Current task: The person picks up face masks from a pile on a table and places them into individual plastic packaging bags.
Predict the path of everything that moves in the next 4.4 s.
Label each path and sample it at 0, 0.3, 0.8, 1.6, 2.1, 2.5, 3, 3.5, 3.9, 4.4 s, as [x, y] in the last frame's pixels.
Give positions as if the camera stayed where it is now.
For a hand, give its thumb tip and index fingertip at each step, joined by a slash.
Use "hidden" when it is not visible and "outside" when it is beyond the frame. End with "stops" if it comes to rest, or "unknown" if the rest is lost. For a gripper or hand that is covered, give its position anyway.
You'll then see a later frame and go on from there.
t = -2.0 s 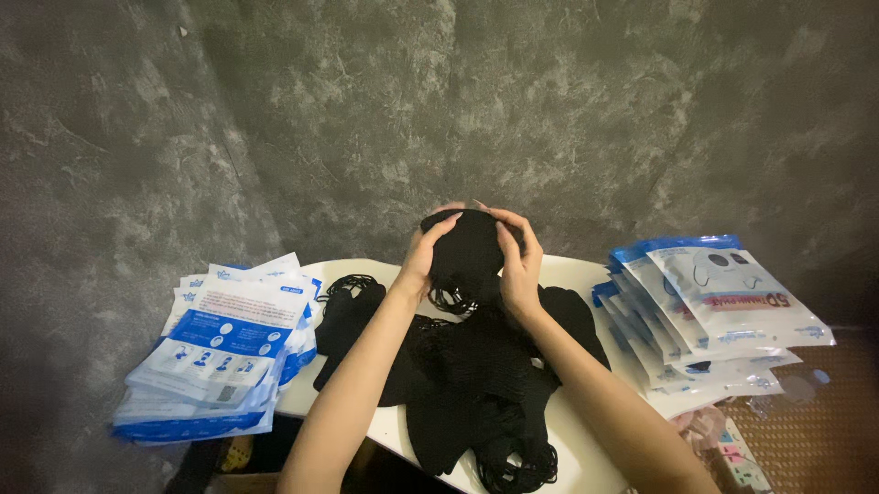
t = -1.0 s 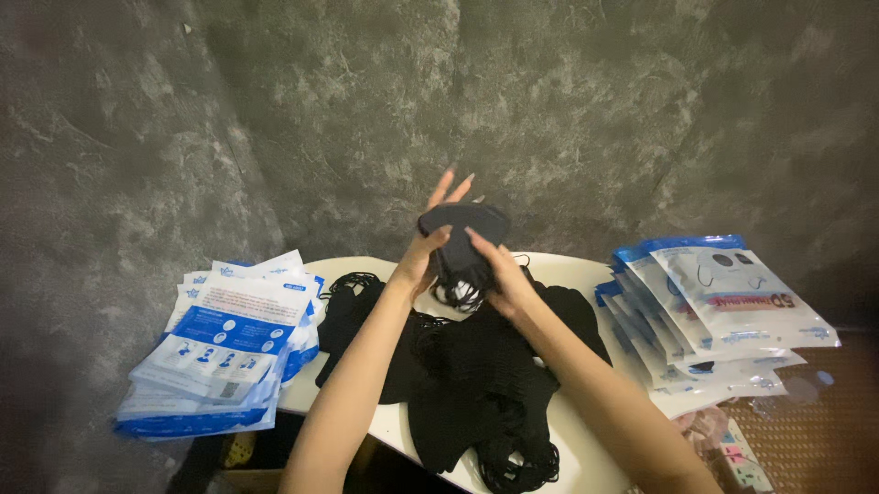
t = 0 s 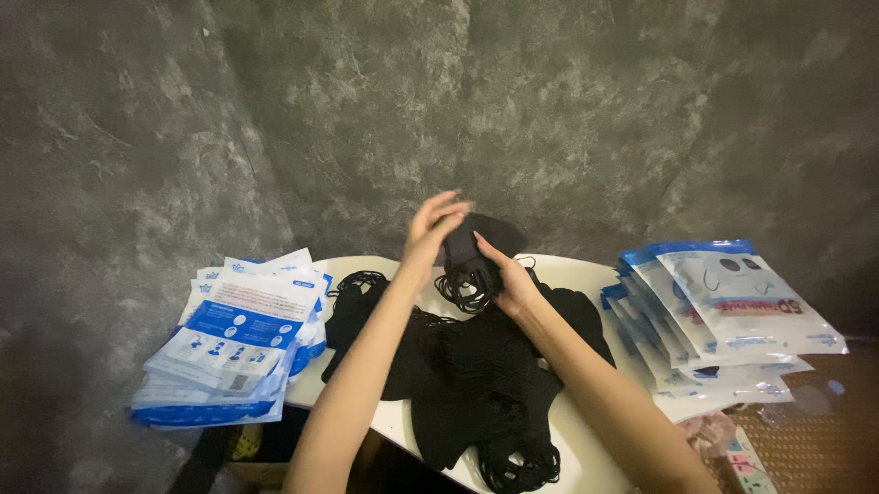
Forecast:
stack of black face masks: [475, 252] [474, 265] [469, 266] [519, 239] [511, 243] [507, 243] [515, 237] [499, 231] [496, 231] [491, 236]
blue and white plastic bag: [239, 329] [239, 329] [234, 329] [475, 197] [475, 204] [467, 203] [481, 201] [435, 187] [434, 186] [418, 200]
left hand: [460, 213]/[455, 194] [387, 256]/[353, 213] [300, 279]/[258, 268] [490, 259]/[504, 229] [475, 248]/[474, 202] [468, 253]/[479, 207] [465, 246]/[472, 233] [437, 220]/[435, 226] [441, 236]/[441, 234] [441, 236]/[450, 212]
right hand: [473, 238]/[468, 228] [471, 245]/[470, 248] [470, 246]/[466, 247] [498, 216]/[505, 212] [483, 228]/[496, 226] [481, 233]/[489, 230] [496, 234]/[505, 232] [497, 220]/[502, 205] [497, 223]/[504, 207] [491, 228]/[495, 213]

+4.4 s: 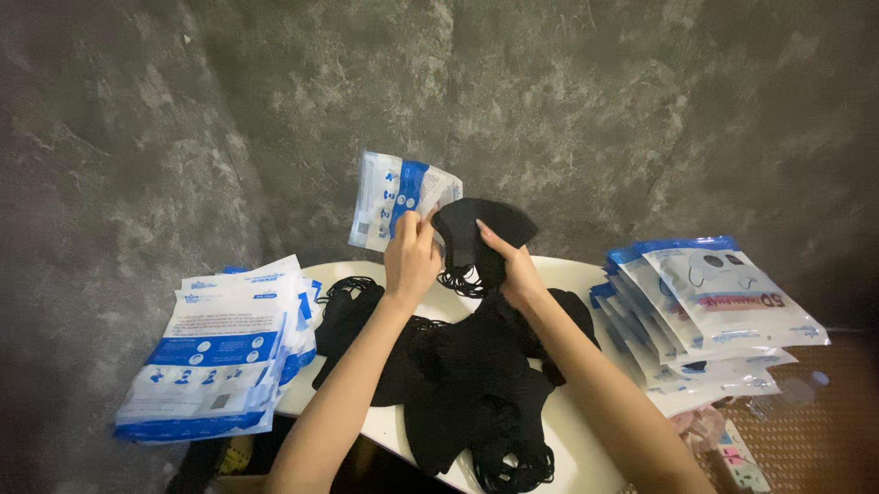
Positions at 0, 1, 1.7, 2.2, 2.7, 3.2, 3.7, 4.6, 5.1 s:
stack of black face masks: [478, 237] [494, 237] [479, 242] [456, 237] [478, 233] [467, 235] hidden hidden hidden
blue and white plastic bag: [404, 203] [431, 201] [418, 186] [399, 178] [432, 191] [416, 187] [463, 211] [421, 199] [555, 180]
left hand: [428, 239]/[436, 214] [456, 245]/[484, 231] [444, 222]/[431, 207] [432, 212]/[412, 198] [467, 236]/[446, 214] [436, 213]/[417, 205] [483, 254]/[466, 244] [427, 211]/[429, 208] [484, 260]/[511, 257]
right hand: [478, 230]/[481, 214] [478, 222]/[479, 214] [469, 230]/[478, 216] [469, 247]/[472, 244] [478, 240]/[482, 242] [463, 240]/[464, 252] [479, 248]/[479, 245] [489, 230]/[513, 214] [576, 209]/[587, 168]

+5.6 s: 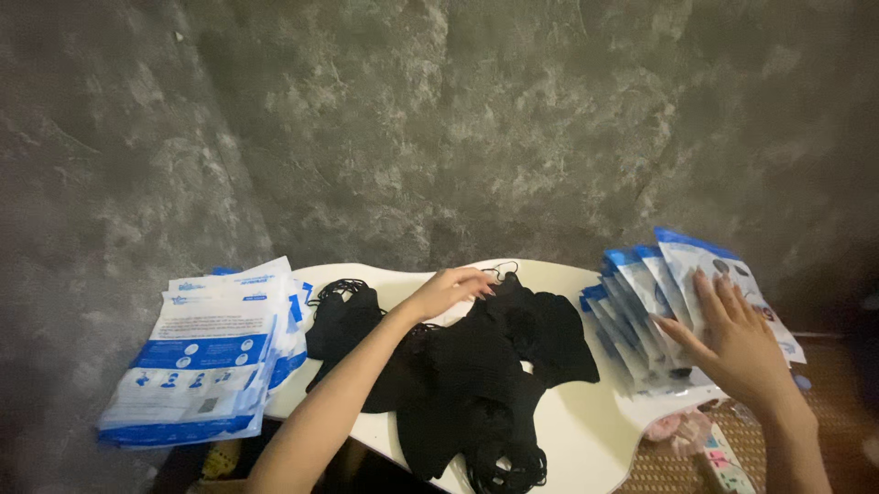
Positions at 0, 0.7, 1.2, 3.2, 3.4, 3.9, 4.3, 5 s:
bunch of packaged masks: [669, 295] [669, 295] [653, 302] [662, 474] [662, 474] [662, 474] hidden hidden
stack of black face masks: [507, 302] [507, 302] [507, 302] [507, 302] [507, 302] [507, 302] [492, 285] [469, 252]
left hand: [487, 282]/[498, 283] [489, 301]/[493, 286] [489, 299]/[492, 284] [499, 330]/[508, 304] [499, 315]/[493, 294] [495, 307]/[485, 293] [499, 306]/[494, 257] [443, 234]/[442, 253]
right hand: [662, 331]/[694, 275] [656, 353]/[686, 270] [652, 357]/[662, 292] [874, 359]/[866, 349] [579, 328]/[576, 289] [534, 323]/[544, 286] [490, 301]/[493, 269] [471, 248]/[473, 239]

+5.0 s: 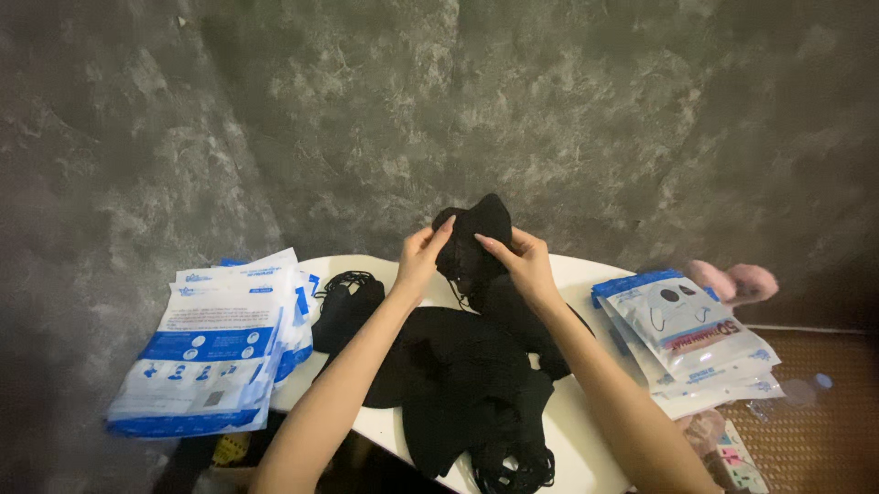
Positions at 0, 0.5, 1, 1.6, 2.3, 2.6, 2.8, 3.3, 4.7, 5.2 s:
stack of black face masks: [475, 244] [470, 253] [477, 254] [481, 255] [489, 247] [496, 240] [493, 243] [489, 246] stops
left hand: [451, 224]/[450, 243] [452, 226]/[446, 253] [456, 233]/[471, 241] [470, 240]/[476, 242] [485, 251]/[466, 257] [485, 257]/[471, 225] [481, 250]/[469, 214] [461, 225]/[474, 227] [459, 228]/[465, 254] [462, 229]/[464, 256]
right hand: [479, 238]/[481, 229] [480, 241]/[489, 243] [485, 239]/[500, 210] [484, 239]/[497, 219] [503, 227]/[497, 227] [517, 224]/[508, 227] [505, 226]/[504, 222] [499, 229]/[498, 234] [496, 234]/[493, 228] [497, 234]/[493, 228]

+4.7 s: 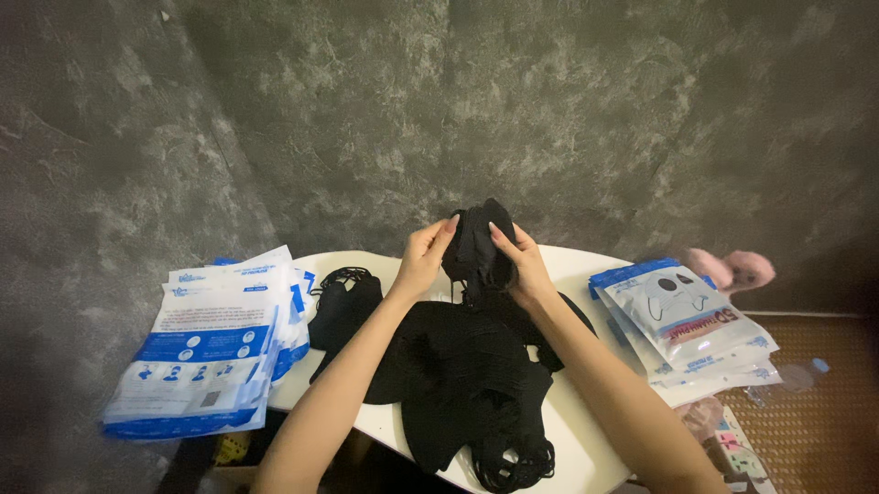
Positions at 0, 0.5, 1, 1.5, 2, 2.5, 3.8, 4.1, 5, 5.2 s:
stack of black face masks: [479, 246] [480, 246] [471, 250] [458, 240] [438, 229] [436, 229] [438, 229] [430, 225] [430, 223] [451, 223]
small bunch of black face masks: [501, 293] [501, 293] [501, 293] [501, 293] [501, 293] [501, 281] [496, 281] [496, 244] [473, 218] [470, 226]
left hand: [451, 223]/[458, 248] [455, 223]/[457, 251] [449, 220]/[449, 249] [438, 222]/[446, 222] [427, 206]/[429, 208] [423, 206]/[422, 208] [418, 207]/[420, 217] [408, 205]/[412, 214] [431, 194]/[434, 192] [451, 215]/[454, 190]
right hand: [489, 228]/[486, 222] [490, 227]/[486, 222] [471, 239]/[479, 208] [469, 236]/[469, 226] [508, 247]/[539, 249] [513, 285]/[530, 266] [487, 285]/[531, 262] [492, 250]/[519, 238] [473, 219]/[468, 227] [467, 233]/[456, 245]

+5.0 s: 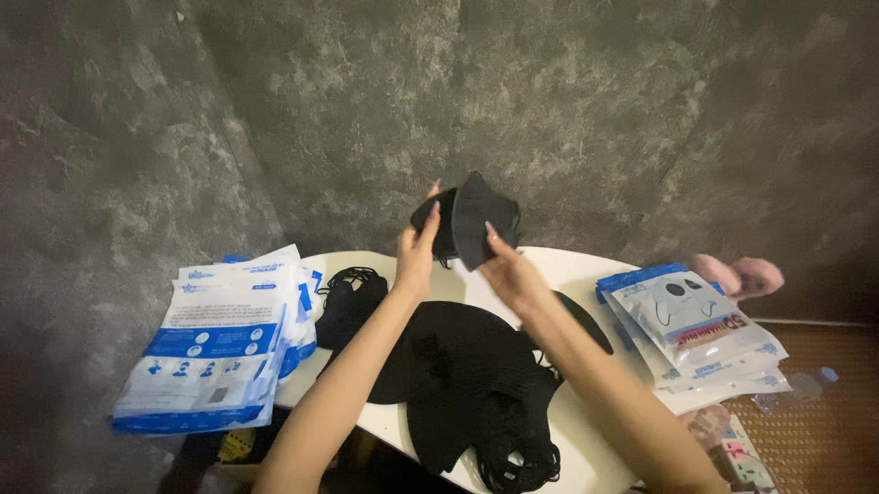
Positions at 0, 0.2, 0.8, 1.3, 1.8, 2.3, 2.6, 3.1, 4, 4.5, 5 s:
stack of black face masks: [439, 224] [460, 224] [499, 240] [444, 217] [445, 220] [460, 232] [468, 244] [464, 236] [470, 254] [471, 257] [479, 257]
small bunch of black face masks: [574, 325] [574, 325] [574, 325] [568, 334] [542, 274] [462, 243] hidden hidden hidden hidden hidden
left hand: [441, 195]/[444, 193] [461, 216]/[464, 191] [510, 282]/[509, 217] [423, 211]/[426, 203] [425, 208]/[426, 205] [446, 215]/[452, 224] [456, 219]/[460, 232] [450, 221]/[458, 214] [443, 221]/[458, 205] [466, 213]/[473, 228] [465, 227]/[453, 261]
right hand: [482, 220]/[477, 228] [475, 234]/[464, 246] [481, 236]/[467, 252] [536, 292]/[557, 275] [532, 272]/[548, 248] [480, 238]/[478, 228] [492, 230]/[479, 229] [484, 241]/[471, 232] [486, 237]/[473, 235] [491, 230]/[483, 219] [477, 256]/[502, 237]

